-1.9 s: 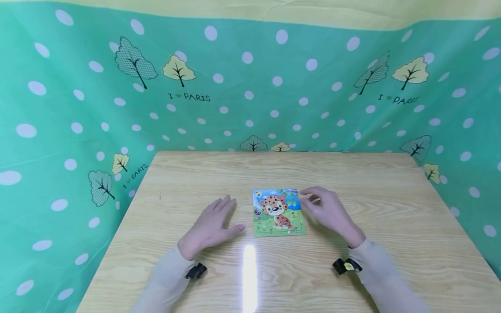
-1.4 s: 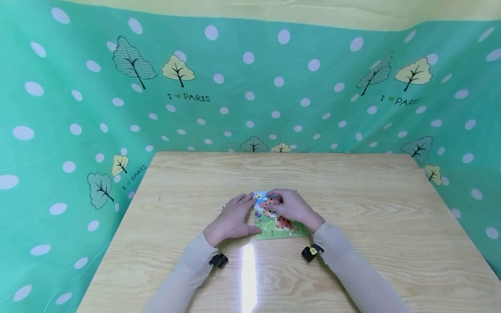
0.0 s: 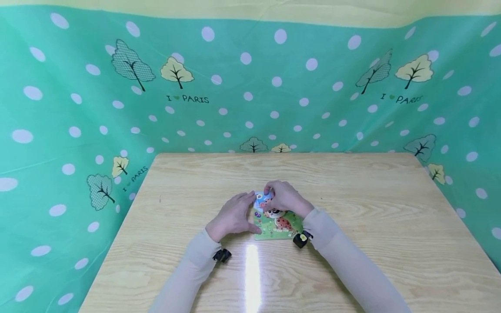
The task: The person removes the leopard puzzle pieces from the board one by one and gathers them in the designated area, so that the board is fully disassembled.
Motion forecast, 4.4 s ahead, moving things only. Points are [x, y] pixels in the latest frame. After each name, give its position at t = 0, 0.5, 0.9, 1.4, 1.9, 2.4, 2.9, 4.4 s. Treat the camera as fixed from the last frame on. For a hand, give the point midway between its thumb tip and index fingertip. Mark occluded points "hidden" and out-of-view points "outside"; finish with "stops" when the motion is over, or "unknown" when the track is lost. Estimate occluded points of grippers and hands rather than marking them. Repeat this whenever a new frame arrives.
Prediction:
puzzle piece with sun and leopard ear: [262, 200] [262, 200] [262, 200] [264, 201] [280, 199] [292, 195] [310, 191] [340, 190]
right hand: [261, 204] [261, 198] [264, 195] [266, 193] [279, 190] [293, 187] [313, 184] [345, 182]

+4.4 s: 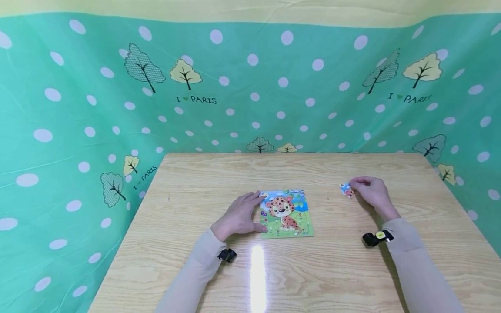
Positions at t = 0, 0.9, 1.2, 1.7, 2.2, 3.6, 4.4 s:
right hand: [351, 182] [297, 194] [282, 200] [278, 205] stops

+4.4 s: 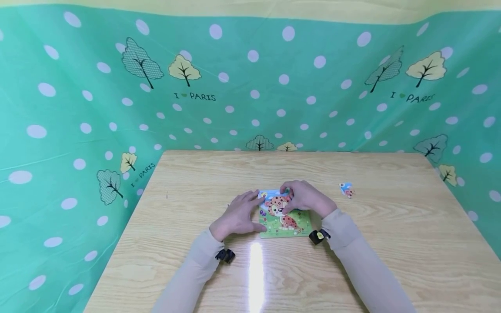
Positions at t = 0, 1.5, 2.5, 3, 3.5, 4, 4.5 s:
puzzle piece with spotted leopard forehead: [279, 198] [284, 195] [313, 186] [332, 185] [353, 186] [362, 189] [364, 189]
right hand: [278, 205] [288, 187] [320, 182] [341, 181] [361, 181] [374, 185] [377, 188]

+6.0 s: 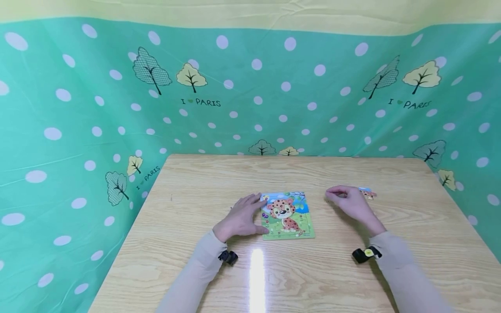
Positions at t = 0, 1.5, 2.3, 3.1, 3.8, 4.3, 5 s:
right hand: [325, 193] [292, 205] [292, 205] [293, 204] [297, 195] [300, 193] [307, 191]

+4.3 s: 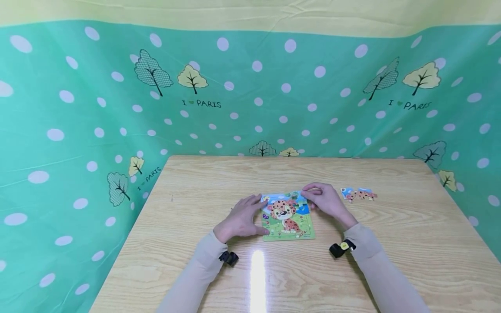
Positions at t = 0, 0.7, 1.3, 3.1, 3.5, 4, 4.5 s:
puzzle piece with sky and green leaves: [300, 199] [306, 198] [321, 197] [378, 190] [387, 194] [385, 196] [383, 196]
right hand: [300, 194] [307, 192] [322, 190] [382, 185] [394, 189] [392, 191] [389, 191]

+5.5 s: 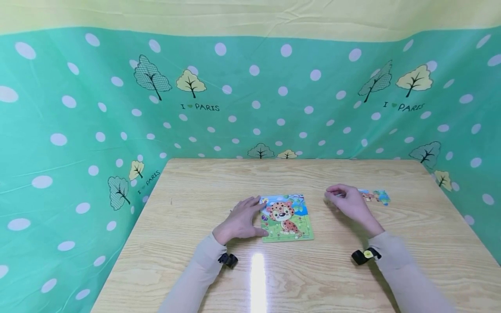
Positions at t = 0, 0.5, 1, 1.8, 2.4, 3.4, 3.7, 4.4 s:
puzzle piece with ladybug and leopard cheek: [270, 218] [270, 218] [270, 218] [270, 218] [269, 216] [272, 212] [278, 208] [286, 209]
right hand: [325, 193] [301, 200] [281, 208] [268, 219] [270, 219] [274, 207] [279, 204] [287, 204]

